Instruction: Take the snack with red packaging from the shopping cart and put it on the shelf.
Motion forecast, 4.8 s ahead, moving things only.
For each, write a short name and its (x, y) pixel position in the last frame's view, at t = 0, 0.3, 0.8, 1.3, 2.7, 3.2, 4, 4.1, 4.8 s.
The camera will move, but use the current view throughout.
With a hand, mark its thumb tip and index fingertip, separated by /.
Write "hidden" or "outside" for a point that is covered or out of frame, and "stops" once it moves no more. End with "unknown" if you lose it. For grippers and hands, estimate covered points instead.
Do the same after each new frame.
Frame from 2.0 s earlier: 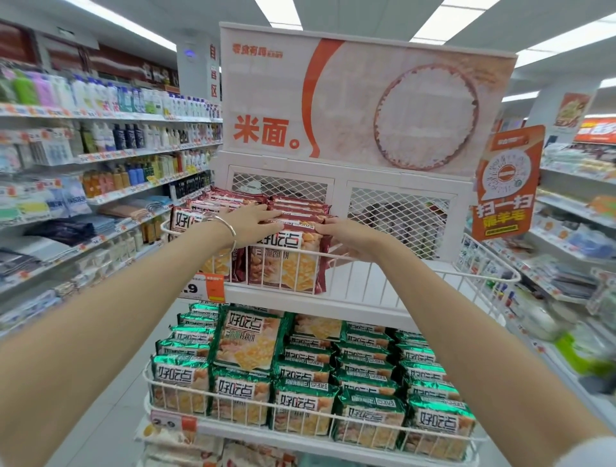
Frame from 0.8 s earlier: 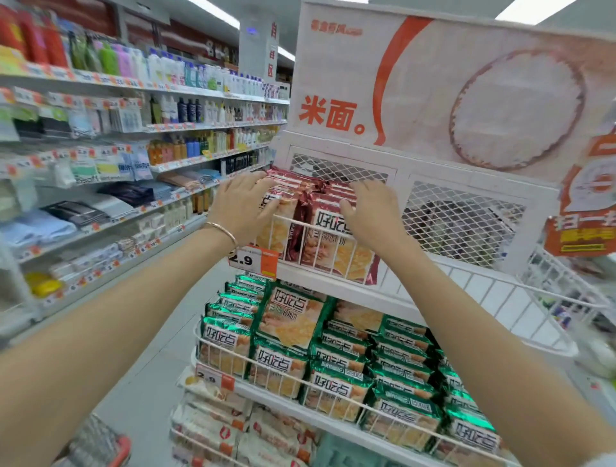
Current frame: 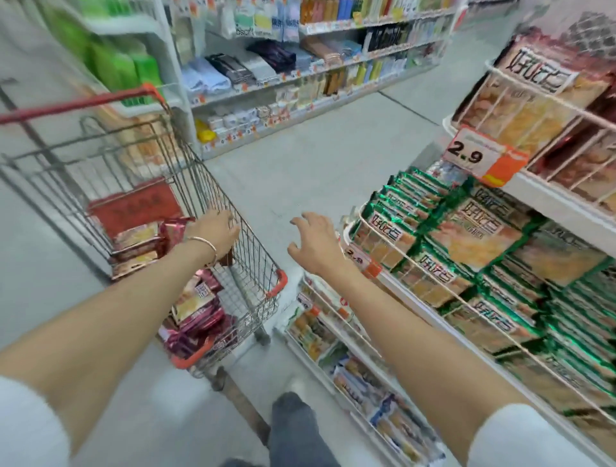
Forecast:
red cracker packet: (191, 300) (191, 300) (191, 300) (192, 298) (215, 245) (206, 241) (234, 195) (255, 181) outside
red cracker packet: hidden (181, 287) (181, 287) (180, 287) (184, 271) (190, 269) hidden hidden hidden
left hand: (238, 224)/(228, 223) (193, 242)/(186, 252) (164, 256)/(161, 267) (163, 266)/(164, 276) (167, 258)/(168, 265) (196, 240)/(163, 249) (237, 177)/(230, 189) (264, 170)/(257, 184) outside
right hand: (293, 243)/(294, 222) (259, 258)/(257, 244) (232, 285)/(238, 283) (211, 297)/(211, 303) (218, 263)/(220, 265) (191, 253)/(200, 268) (246, 203)/(243, 209) (272, 193)/(266, 197) outside

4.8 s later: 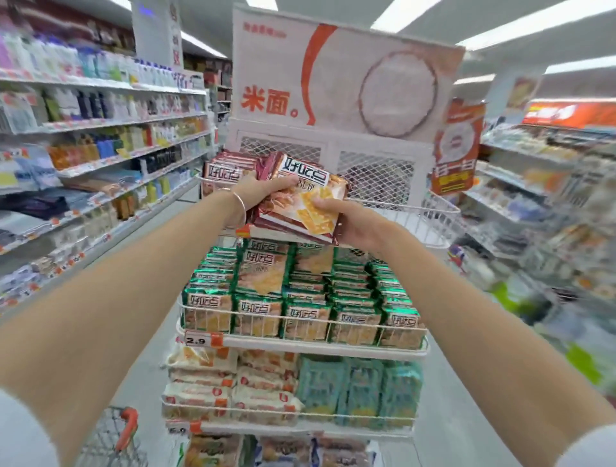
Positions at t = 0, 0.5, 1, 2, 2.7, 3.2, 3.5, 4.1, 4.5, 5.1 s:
red cracker packet: (302, 198) (371, 155) (342, 196) (345, 183) (335, 192) stops
left hand: (301, 179)/(268, 180) (376, 145)/(351, 130) (335, 187)/(332, 172) (296, 169)/(285, 166) (110, 301)/(103, 300) outside outside outside outside outside
right hand: (311, 206)/(305, 209) (377, 165)/(375, 162) (353, 198)/(357, 196) (331, 185)/(345, 173) (169, 300)/(170, 271) (26, 422)/(35, 401) outside outside outside outside

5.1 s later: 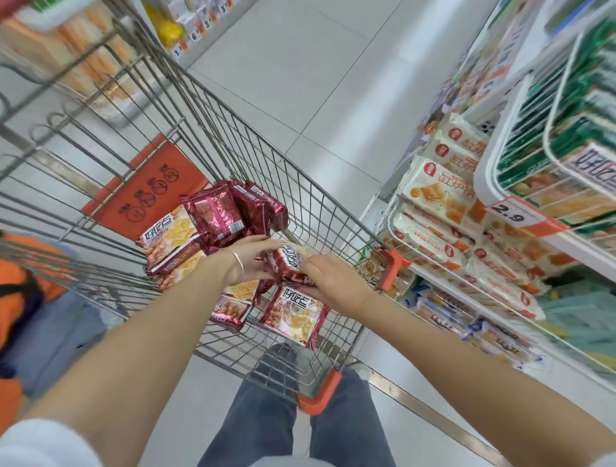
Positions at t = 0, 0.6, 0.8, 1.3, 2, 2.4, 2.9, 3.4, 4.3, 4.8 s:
red cracker packet: (295, 262) (299, 263) (301, 250) (254, 255) (248, 257) (246, 251) (282, 261) hidden hidden hidden
red cracker packet: (295, 315) (295, 315) (295, 315) (295, 315) (291, 316) (311, 265) (320, 234) outside hidden hidden
left hand: (284, 248)/(273, 241) (300, 226)/(291, 229) (284, 207)/(288, 234) (248, 236)/(232, 234) (233, 227)/(216, 233) (218, 215)/(223, 234) (272, 177)/(281, 226) (515, 222)/(471, 222) unknown
right hand: (297, 289)/(302, 269) (316, 256)/(318, 257) (314, 252)/(318, 258) (317, 294)/(318, 294) (301, 315)/(303, 305) (323, 258)/(327, 246) (328, 212)/(336, 228) (515, 237)/(493, 235) unknown

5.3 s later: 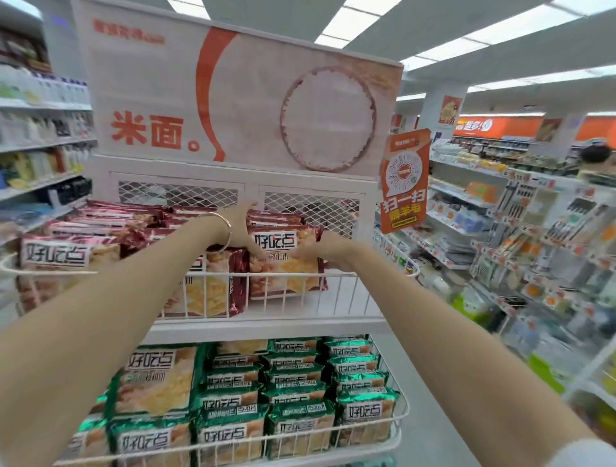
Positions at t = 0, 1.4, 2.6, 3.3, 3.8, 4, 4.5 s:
red cracker packet: (286, 260) (268, 277) hidden hidden hidden hidden hidden
left hand: (270, 261)/(255, 209) (223, 237)/(221, 211) outside outside outside outside outside
right hand: (287, 257)/(295, 255) (280, 261)/(301, 226) outside outside outside outside outside

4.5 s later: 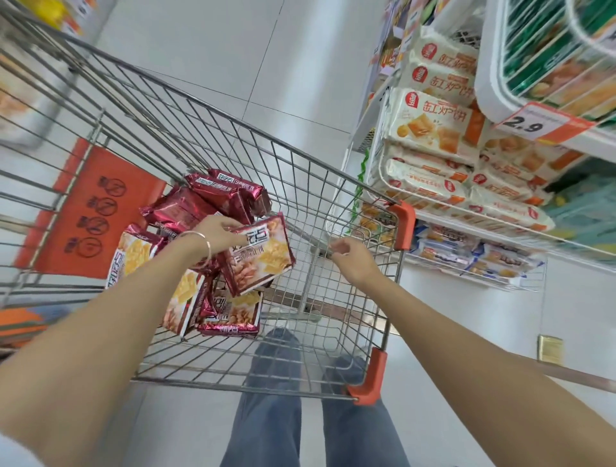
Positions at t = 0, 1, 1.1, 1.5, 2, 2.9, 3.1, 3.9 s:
red cracker packet: (257, 254) (211, 241) (213, 242) (221, 236) (240, 254) hidden hidden hidden
red cracker packet: (231, 312) (237, 311) (245, 312) (301, 249) (280, 239) (372, 208) (568, 205) hidden
left hand: (248, 243)/(246, 228) (201, 217)/(193, 215) (206, 216)/(196, 216) (200, 210)/(188, 224) (229, 209)/(221, 233) (391, 203)/(358, 193) outside/(525, 175) unknown
right hand: (336, 252)/(332, 248) (253, 312)/(267, 316) (266, 313)/(275, 314) (321, 270)/(326, 269) (286, 277)/(286, 278) (377, 200)/(357, 210) (573, 203)/(516, 217) unknown

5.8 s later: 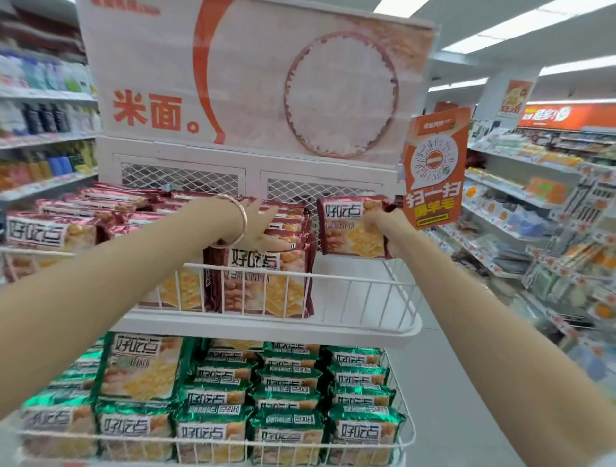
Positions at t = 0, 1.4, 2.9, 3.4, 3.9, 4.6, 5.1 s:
red cracker packet: (354, 227) (324, 238) hidden hidden hidden hidden hidden
left hand: (293, 249)/(275, 209) (289, 225)/(281, 229) outside unknown
right hand: (363, 229)/(365, 222) (338, 244)/(357, 226) outside outside outside outside outside

